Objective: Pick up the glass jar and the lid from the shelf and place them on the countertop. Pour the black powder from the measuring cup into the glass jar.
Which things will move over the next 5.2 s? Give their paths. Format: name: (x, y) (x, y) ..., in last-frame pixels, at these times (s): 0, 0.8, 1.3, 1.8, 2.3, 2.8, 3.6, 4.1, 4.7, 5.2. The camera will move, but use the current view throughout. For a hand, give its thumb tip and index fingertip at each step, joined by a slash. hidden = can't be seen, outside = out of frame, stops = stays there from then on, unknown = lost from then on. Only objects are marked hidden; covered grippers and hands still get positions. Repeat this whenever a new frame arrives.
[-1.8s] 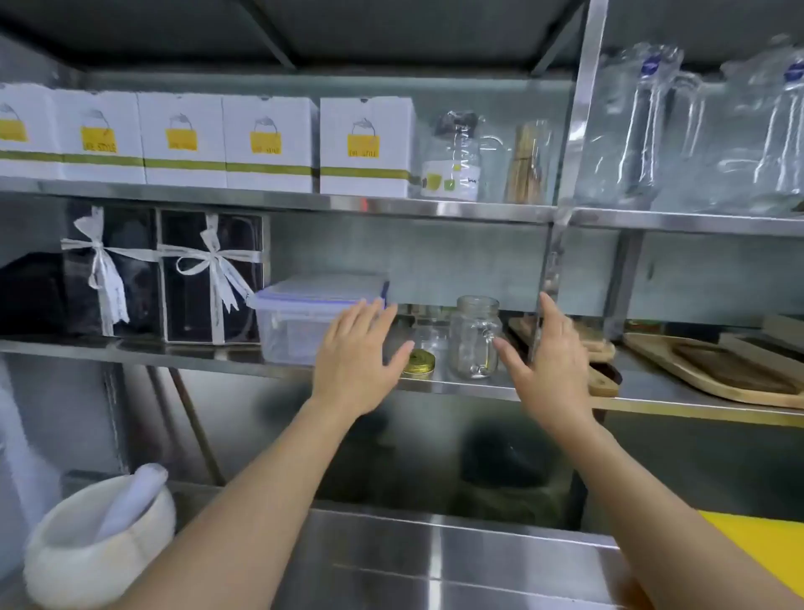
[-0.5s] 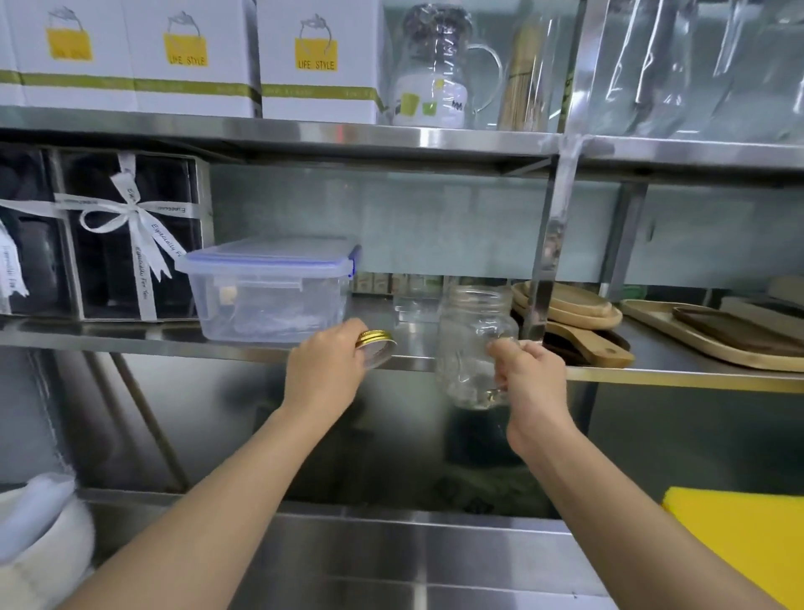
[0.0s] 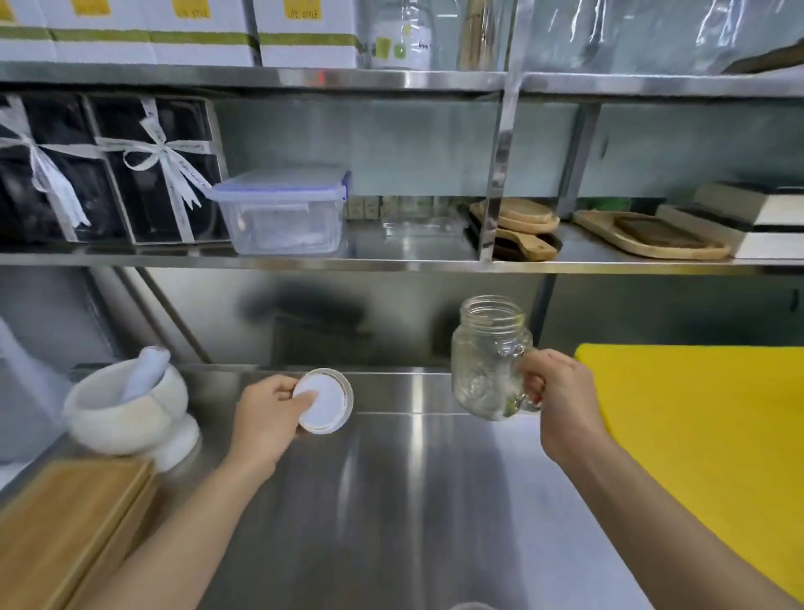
glass jar with handle: (490, 357) outside outside outside outside outside outside outside outside outside
gold metal jar lid: (323, 401) outside outside outside outside stops
small translucent plastic measuring cup: (472, 605) (472, 605) (472, 605) (472, 605) (472, 605) outside (561, 504) (581, 521) (604, 546) (622, 581)
left hand: (313, 395)/(312, 394) outside outside outside outside outside outside/(603, 549) outside outside outside
right hand: (517, 366)/(540, 378) outside outside outside outside outside (755, 597)/(748, 586) outside outside outside

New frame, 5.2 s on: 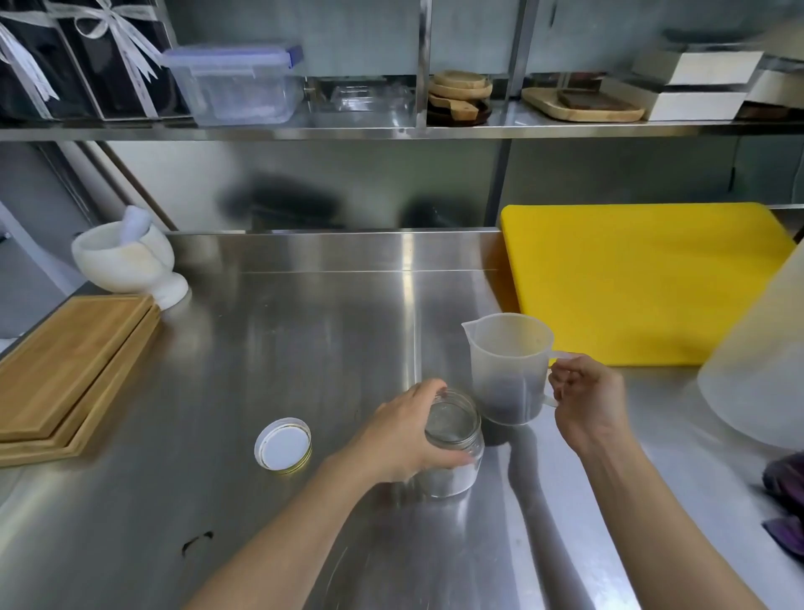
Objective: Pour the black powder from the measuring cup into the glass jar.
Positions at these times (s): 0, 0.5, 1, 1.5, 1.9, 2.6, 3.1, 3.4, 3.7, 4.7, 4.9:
glass jar with handle: (450, 444) (446, 444) (450, 444) (452, 443) (455, 444) (459, 443) (458, 444) (457, 444) (458, 444) (466, 443) (465, 444)
small translucent plastic measuring cup: (509, 367) (529, 350) (532, 348) (529, 376) (515, 377) (482, 381) (469, 381) (466, 385) (464, 382) (457, 375) (458, 377)
left hand: (480, 456)/(454, 389) (466, 455)/(452, 391) (405, 415)/(409, 409) (406, 419)/(407, 456) (401, 420)/(416, 429) (407, 419)/(421, 436) (409, 420)/(419, 447) (408, 418)/(414, 451) stops
right hand: (556, 365)/(571, 368) (582, 331)/(587, 351) (618, 339)/(599, 342) (568, 340)/(558, 341) (536, 333)/(533, 339) (479, 341)/(489, 340) (453, 345)/(473, 342) (449, 350)/(470, 348) (445, 352)/(467, 350) stops

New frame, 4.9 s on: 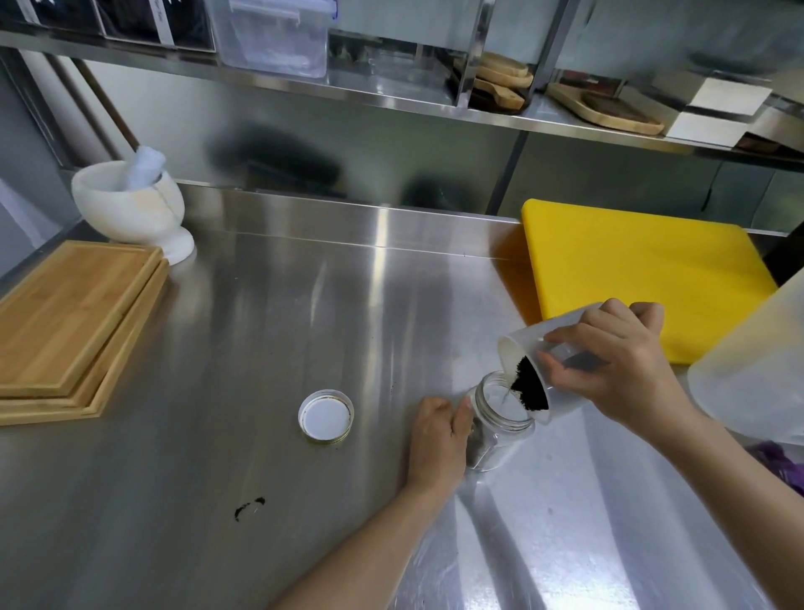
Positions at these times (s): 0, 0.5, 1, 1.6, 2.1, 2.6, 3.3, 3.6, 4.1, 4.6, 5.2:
small translucent plastic measuring cup: (544, 363) (544, 362) (547, 360) (542, 360) (539, 360) (532, 360) (544, 352) (547, 350) (545, 353) (545, 349) (554, 344)
right hand: (536, 342)/(551, 343) (531, 339)/(547, 343) (537, 337)/(554, 340) (528, 341)/(546, 346) (524, 343)/(543, 346) (520, 344)/(541, 347) (531, 335)/(547, 338) (533, 329)/(555, 338) (531, 335)/(552, 343) (531, 332)/(556, 343) (542, 323)/(560, 336)

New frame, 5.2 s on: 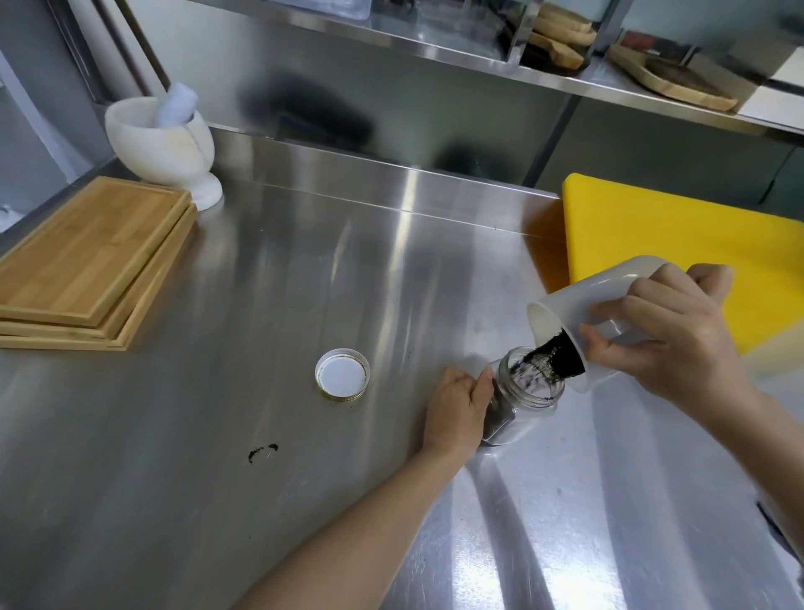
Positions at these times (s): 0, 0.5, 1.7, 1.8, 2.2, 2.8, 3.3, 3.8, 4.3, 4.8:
small translucent plastic measuring cup: (593, 322) (594, 320) (592, 322) (591, 322) (592, 319) (596, 317) (585, 320) (588, 330) (624, 347) (620, 394)
right hand: (583, 299)/(600, 315) (576, 306)/(596, 319) (574, 313)/(594, 320) (572, 314)/(591, 320) (573, 311)/(595, 319) (573, 319)/(592, 317) (557, 339)/(576, 330) (587, 317)/(601, 323) (691, 319)/(682, 340) (663, 407)/(655, 409)

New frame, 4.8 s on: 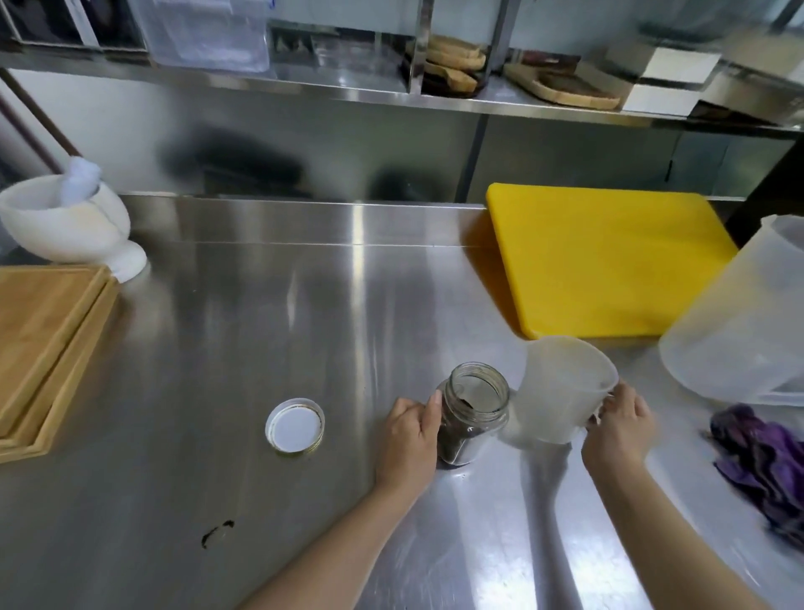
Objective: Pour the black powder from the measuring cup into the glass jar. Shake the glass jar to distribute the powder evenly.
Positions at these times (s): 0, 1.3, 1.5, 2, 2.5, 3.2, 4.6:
glass jar with handle: (471, 415) (468, 414) (472, 414) (473, 420) (472, 425) (462, 397) (435, 400)
small translucent plastic measuring cup: (564, 390) (574, 407) stops
left hand: (433, 395)/(437, 435) (431, 391)/(438, 431) (430, 392)/(439, 429) (439, 387)/(432, 425) (443, 385)/(455, 401) (450, 360)/(434, 332) (314, 340)/(325, 329)
right hand: (608, 392)/(600, 396) (502, 402)/(525, 363) (468, 437)/(503, 381) (459, 463)/(484, 387) (466, 472)/(475, 394) (433, 449)/(451, 379) (415, 456)/(436, 377)

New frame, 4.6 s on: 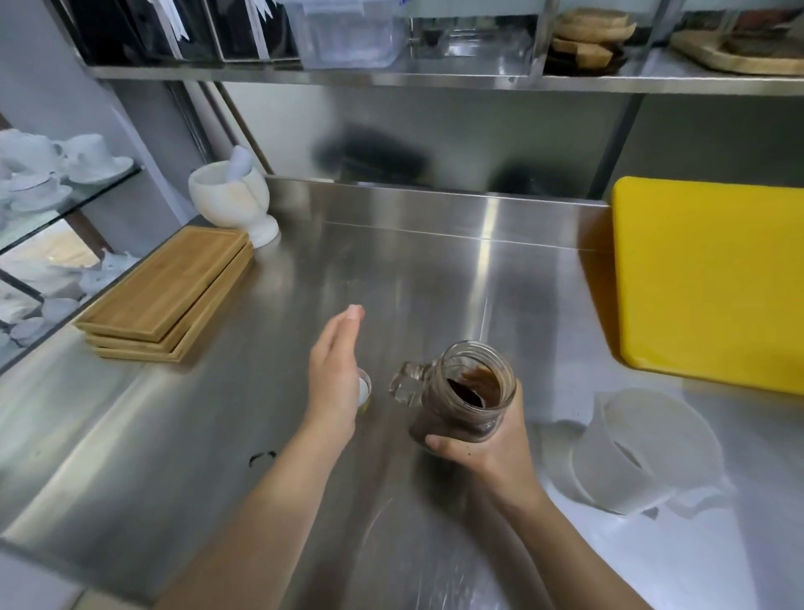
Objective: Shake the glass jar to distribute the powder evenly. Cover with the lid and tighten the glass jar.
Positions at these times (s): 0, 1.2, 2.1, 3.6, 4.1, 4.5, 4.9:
glass jar with handle: (462, 396) (402, 380) (401, 399) (419, 430) (420, 430) (421, 431) (421, 438)
gold metal jar lid: (363, 389) (363, 389) (363, 389) (363, 389) (350, 391) (393, 340) (435, 355)
left hand: (352, 309)/(368, 301) (349, 349)/(347, 379) (359, 354)/(353, 364) (374, 384)/(340, 342) (369, 408)/(347, 363) (431, 360)/(413, 316) (474, 376)/(453, 321)
right hand: (427, 446)/(471, 373) (381, 422)/(407, 346) (390, 450)/(415, 366) (417, 483)/(425, 386) (423, 483)/(426, 393) stops

